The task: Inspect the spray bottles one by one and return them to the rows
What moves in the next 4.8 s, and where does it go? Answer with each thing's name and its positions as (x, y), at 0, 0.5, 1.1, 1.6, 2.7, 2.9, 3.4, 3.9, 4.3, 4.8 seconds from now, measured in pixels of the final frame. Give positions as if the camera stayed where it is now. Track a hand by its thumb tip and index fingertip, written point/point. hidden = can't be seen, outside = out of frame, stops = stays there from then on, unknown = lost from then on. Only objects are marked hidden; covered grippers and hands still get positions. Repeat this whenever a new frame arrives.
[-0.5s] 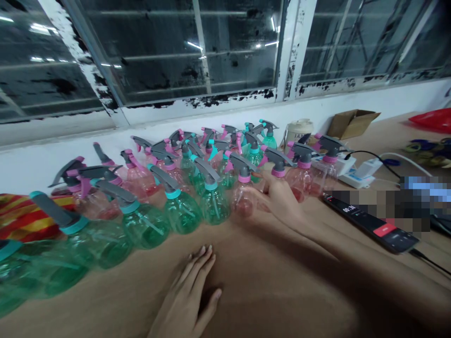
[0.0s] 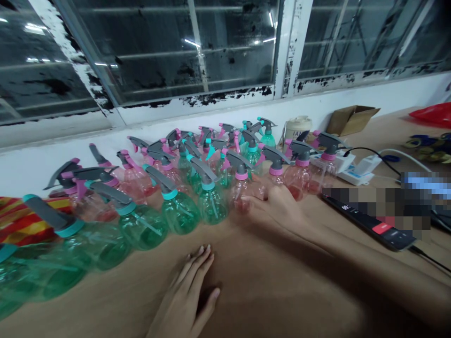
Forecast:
pink spray bottle with grey trigger head: (275, 176) (275, 176) (279, 208) (230, 299) (246, 267) (249, 261) (246, 262) (246, 261) stops
left hand: (213, 288)/(212, 252) (213, 287)/(212, 252) (212, 286)/(212, 254) outside/(217, 267) (230, 330)/(223, 262) (228, 325)/(223, 263) (230, 324)/(223, 263) (229, 321)/(223, 264) (228, 319)/(224, 265) (228, 318)/(224, 266)
right hand: (246, 196)/(248, 179) (284, 190)/(291, 176) (283, 219)/(289, 197) outside/(242, 289) unknown

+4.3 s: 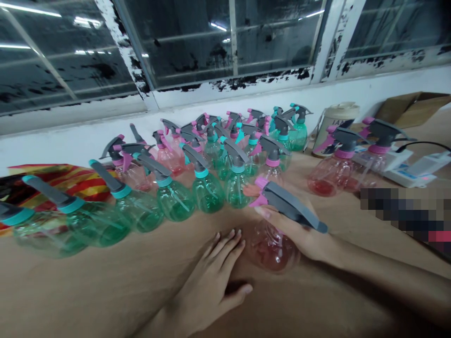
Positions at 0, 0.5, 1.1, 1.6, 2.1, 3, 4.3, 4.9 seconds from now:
pink spray bottle with grey trigger head: (276, 236) (276, 236) (278, 235) (280, 235) (279, 235) (278, 233) (281, 244) (280, 245)
right hand: (259, 212)/(263, 213) (260, 213)/(275, 221) (258, 210)/(256, 210) (263, 206)/(269, 219) unknown

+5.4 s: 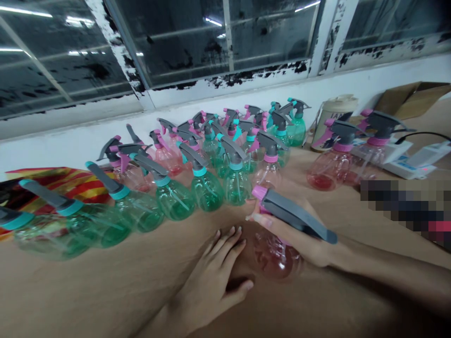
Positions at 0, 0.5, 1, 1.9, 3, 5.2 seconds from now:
pink spray bottle with grey trigger head: (279, 242) (279, 241) (279, 241) (279, 241) (281, 241) (300, 163)
right hand: (257, 218)/(260, 226) (259, 221)/(256, 216) (258, 217)/(263, 214) (256, 219)/(259, 222) (255, 247)/(265, 225) (346, 152)/(355, 144)

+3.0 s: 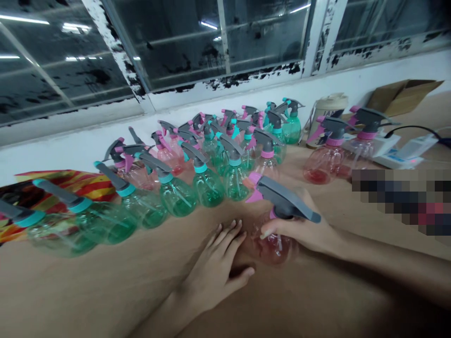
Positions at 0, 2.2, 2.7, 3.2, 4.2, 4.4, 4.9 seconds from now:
pink spray bottle with grey trigger head: (278, 226) (295, 159) stops
pink spray bottle with grey trigger head: (327, 155) (327, 155) (332, 157) (336, 197) (245, 250) (244, 244) (251, 231)
right hand: (253, 231)/(263, 212) (336, 146)/(346, 138) (330, 155)/(343, 151) (330, 205)/(342, 186) (220, 245)/(205, 232) (224, 232)/(207, 218) (225, 215)/(226, 214)

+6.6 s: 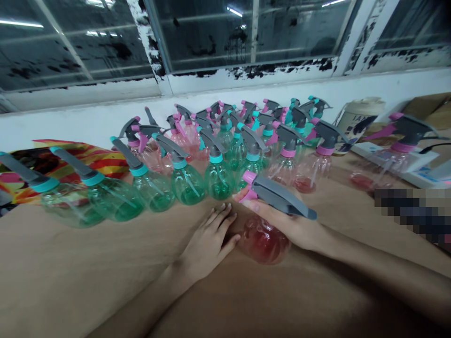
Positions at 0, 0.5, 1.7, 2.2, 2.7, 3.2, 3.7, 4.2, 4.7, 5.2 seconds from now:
right hand: (246, 205)/(246, 204) (249, 206)/(249, 209) (247, 204)/(243, 200) (248, 205)/(254, 219) (248, 213)/(246, 204) (251, 208)/(245, 204) (253, 209)/(247, 204) (246, 209)/(247, 212) (245, 212)/(246, 205) (248, 210)/(244, 202)

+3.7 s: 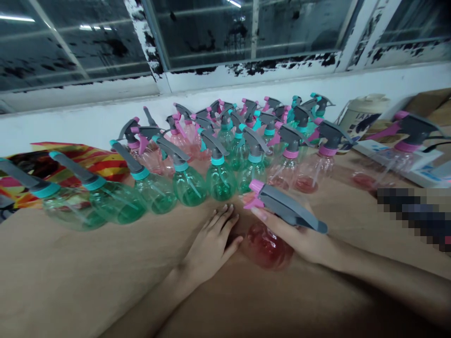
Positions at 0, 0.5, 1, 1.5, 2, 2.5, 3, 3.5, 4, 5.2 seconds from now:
pink spray bottle with grey trigger head: (272, 233) (272, 235) (272, 235) (272, 235) (272, 235) (273, 235) (274, 238) (273, 237) (276, 237) (377, 181)
right hand: (257, 214)/(250, 209) (250, 214)/(251, 216) (250, 218)/(250, 210) (252, 215)/(248, 207) (253, 214)/(249, 214) (249, 216)/(252, 216) (252, 219)/(250, 216) (251, 228)/(245, 194) (261, 254)/(267, 193) (384, 171)/(380, 166)

